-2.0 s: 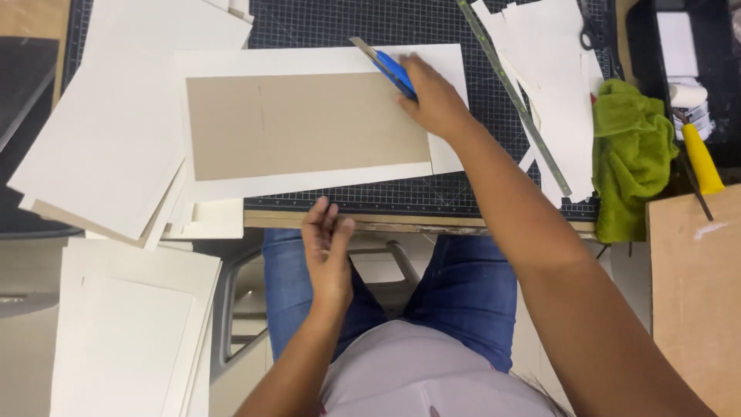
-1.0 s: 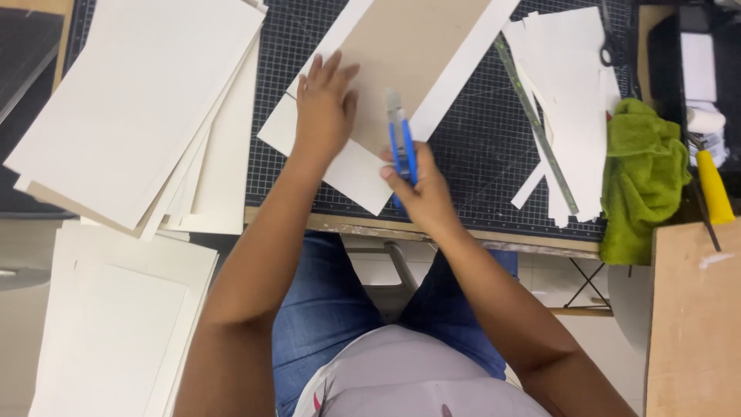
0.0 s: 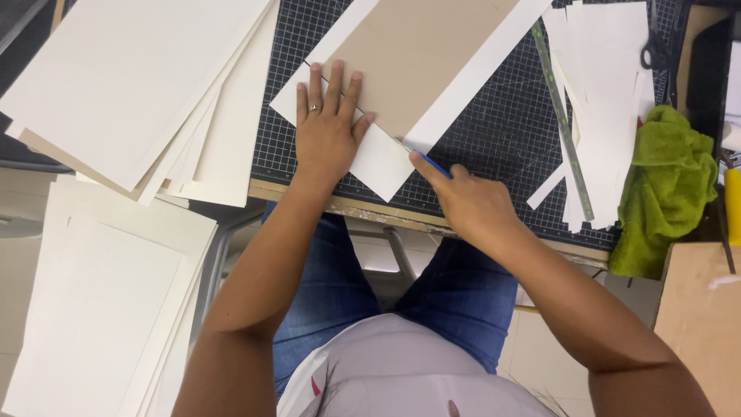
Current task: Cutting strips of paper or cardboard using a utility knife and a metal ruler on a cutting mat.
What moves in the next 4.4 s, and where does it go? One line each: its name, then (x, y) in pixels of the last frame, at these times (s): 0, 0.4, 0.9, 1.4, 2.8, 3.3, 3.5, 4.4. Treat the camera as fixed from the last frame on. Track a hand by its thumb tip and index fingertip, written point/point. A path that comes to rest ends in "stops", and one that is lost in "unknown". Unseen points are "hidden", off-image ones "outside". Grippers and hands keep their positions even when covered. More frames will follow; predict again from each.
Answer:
blue utility knife: (430, 163) (460, 189) (456, 219) (672, 191) (477, 75) (469, 50) (468, 52) (478, 121)
brown cardboard panel on white paper: (417, 52) (419, 55) (420, 48) (436, 30) (324, 93) (326, 87) (326, 87) (320, 87)
wide white paper offcut: hidden (346, 145) (389, 199) (624, 124) (609, 106) stops
left hand: (374, 115)/(357, 72) (374, 113)/(355, 70) (396, 181)/(382, 142) (353, 77)/(311, 28) (441, 73)/(439, 40) (450, 78)/(439, 39) (450, 76)/(440, 38) (449, 72)/(439, 36)
right hand: (442, 193)/(415, 157) (472, 222)/(453, 184) (417, 235)/(439, 230) (630, 174)/(657, 192) (471, 93)/(485, 48) (464, 68)/(472, 26) (463, 72)/(470, 28) (475, 145)/(478, 102)

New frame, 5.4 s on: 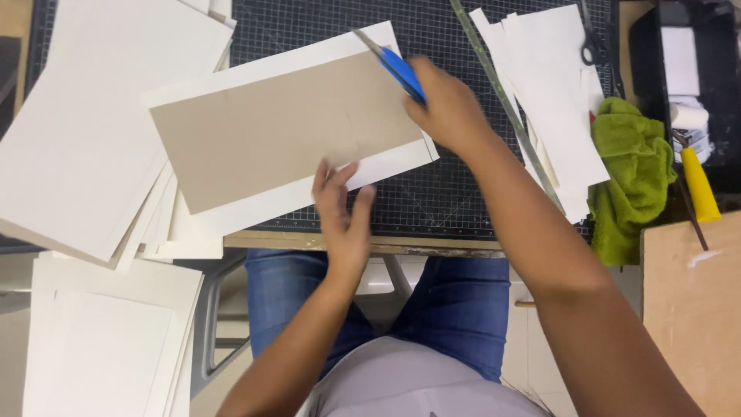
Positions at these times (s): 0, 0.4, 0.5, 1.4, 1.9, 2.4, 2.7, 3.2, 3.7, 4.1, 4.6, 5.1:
blue utility knife: (396, 67) (398, 84) (433, 128) (368, 200) (379, 201) (413, 218) (422, 225) (386, 212) (371, 219) (508, 142) (566, 144) (548, 136)
brown cardboard panel on white paper: (289, 130) (305, 119) (325, 118) (357, 82) (359, 89) (358, 93) (360, 81) (360, 81) (360, 81) (364, 71) (373, 98) (376, 109)
L-shaped metal ruler: (506, 104) (506, 104) (506, 104) (506, 104) (506, 104) (506, 104) (506, 104) (506, 104) (506, 104) (506, 104) (506, 104) (511, 72)
short thin white paper strip: hidden hidden hidden hidden (286, 173) (291, 171) (295, 198) (331, 218) (371, 244) (450, 148) (629, 119) (623, 114)
left hand: (365, 187)/(352, 165) (305, 168)/(290, 154) (310, 148)/(301, 135) (323, 157)/(310, 131) (329, 164)/(312, 131) (330, 165)/(313, 131) (336, 188)/(313, 152) (343, 210)/(333, 176) (356, 236)/(357, 230) (358, 159)/(353, 140) (363, 166)/(342, 135) (446, 163)/(436, 114)
right hand: (404, 101)/(404, 72) (410, 111)/(407, 94) (433, 152)/(437, 134) (380, 221)/(362, 188) (385, 223)/(359, 192) (426, 242)/(396, 210) (411, 252)/(422, 215) (386, 236)/(396, 213) (373, 244)/(380, 212) (482, 176)/(508, 153) (541, 168)/(571, 155) (529, 177)/(548, 153)

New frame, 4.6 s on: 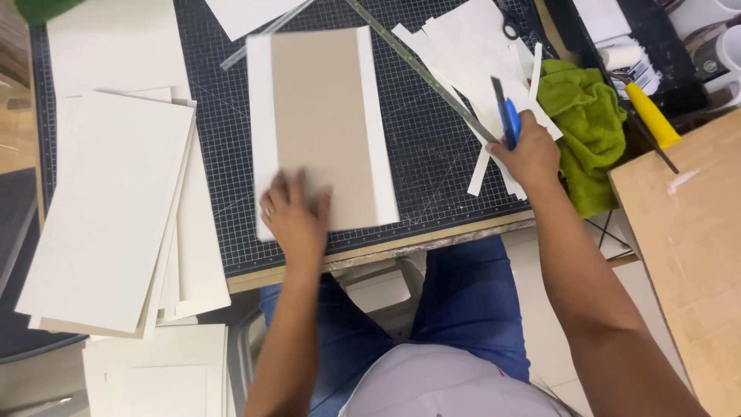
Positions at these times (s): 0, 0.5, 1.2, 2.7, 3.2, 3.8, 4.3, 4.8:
blue utility knife: (507, 118) (486, 117) (494, 132) (510, 94) (483, 157) (461, 201) (452, 196) (446, 205)
brown cardboard panel on white paper: (323, 132) (324, 141) (325, 134) (301, 137) (301, 137) (300, 144) stops
L-shaped metal ruler: (431, 79) (424, 76) (434, 91) (434, 77) (398, 103) (375, 118) (366, 120) (367, 141)
left hand: (327, 193)/(300, 172) (399, 169)/(378, 130) (401, 150)/(378, 116) (471, 128)/(473, 116) (416, 126)/(428, 110) (338, 153)/(309, 128) (361, 114)/(335, 85) (371, 127)/(349, 89)
right hand: (492, 146)/(516, 127) (482, 158)/(493, 132) (487, 170)/(503, 144) (502, 141)/(516, 111) (463, 189)/(471, 162) (428, 215)/(448, 198) (426, 219)/(441, 199) (422, 235)/(435, 216)

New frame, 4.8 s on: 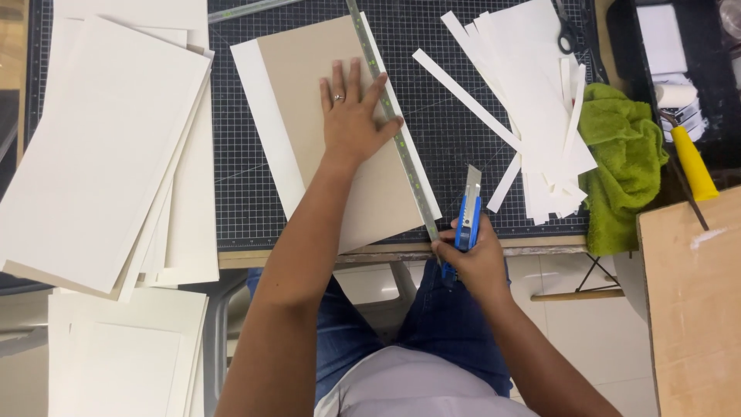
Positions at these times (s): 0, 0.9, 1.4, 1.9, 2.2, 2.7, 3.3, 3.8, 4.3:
blue utility knife: (465, 220) (416, 96) (377, 41) (375, 35) (374, 43) (392, 103) (452, 259) (440, 168) (459, 267)
brown cardboard panel on white paper: (338, 133) (331, 135) (334, 135) (331, 128) (333, 133) (331, 133) (337, 131) (331, 138) (334, 148)
long thin white paper strip: hidden hidden hidden hidden hidden hidden (412, 146) (423, 148) (476, 215)
left hand: (401, 120)/(385, 74) (399, 128)/(379, 79) (398, 131)/(379, 84) (396, 132)/(378, 83) (395, 134)/(378, 85) (394, 134)/(378, 84) (393, 133)/(378, 85) (391, 134)/(376, 90) (391, 258)/(393, 248)
right hand: (435, 246)/(451, 228) (407, 120)/(422, 85) (380, 59)/(378, 28) (379, 59)/(377, 26) (379, 62)/(375, 31) (397, 127)/(395, 93) (461, 298)/(457, 262) (445, 188)/(447, 153) (437, 281)/(457, 271)

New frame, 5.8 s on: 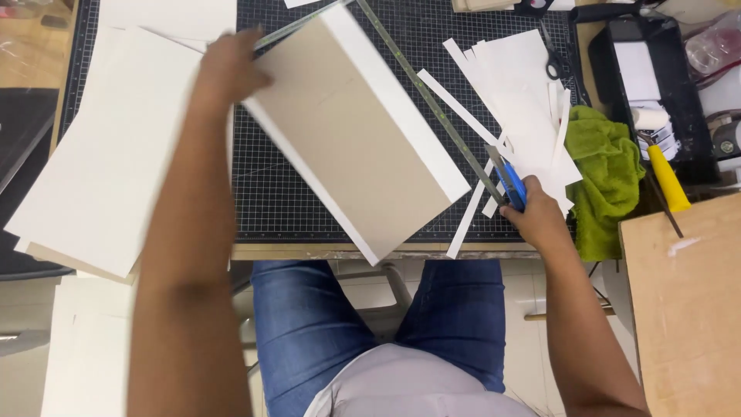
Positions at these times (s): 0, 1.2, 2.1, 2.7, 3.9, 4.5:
blue utility knife: (508, 182) (477, 230) (479, 183) (397, 39) (444, 194) (452, 157)
brown cardboard panel on white paper: (353, 133) (367, 127) (362, 121) (365, 127) (361, 124) (361, 122)
L-shaped metal ruler: (434, 107) (421, 131) (416, 137) (414, 132) (416, 139) (418, 138)
left hand: (267, 78)/(262, 31) (433, 136)/(412, 92) (424, 133)/(406, 90) (419, 135)/(401, 97) stops
right hand: (502, 210)/(517, 198) (457, 254)/(473, 241) (461, 202)/(484, 190) (396, 57)/(397, 28) (444, 213)/(445, 184) (447, 178)/(453, 147)

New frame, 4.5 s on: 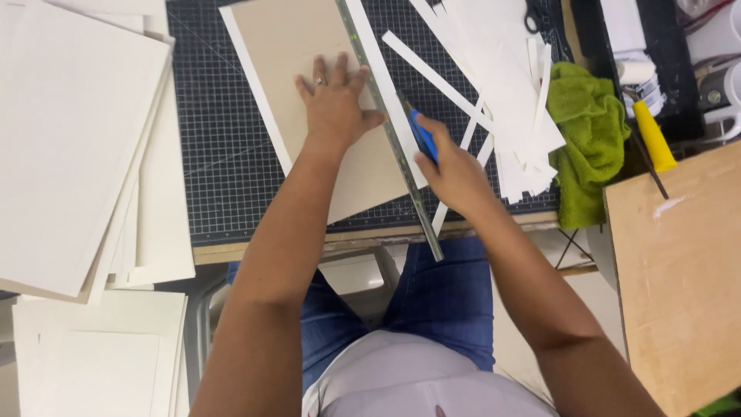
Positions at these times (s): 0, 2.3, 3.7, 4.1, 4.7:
blue utility knife: (423, 136) (396, 197) (401, 183) (432, 170) (415, 155)
brown cardboard panel on white paper: (322, 102) outside stops
brown cardboard panel on wide white paper: (102, 365) (102, 365) hidden (114, 137) (247, 146)
L-shaped metal ruler: (384, 116) (416, 89) stops
left hand: (384, 117)/(364, 68) outside unknown
right hand: (419, 159)/(423, 123) (380, 220)/(397, 201) (383, 205)/(406, 187) (406, 185)/(426, 180) (406, 176)/(428, 135)

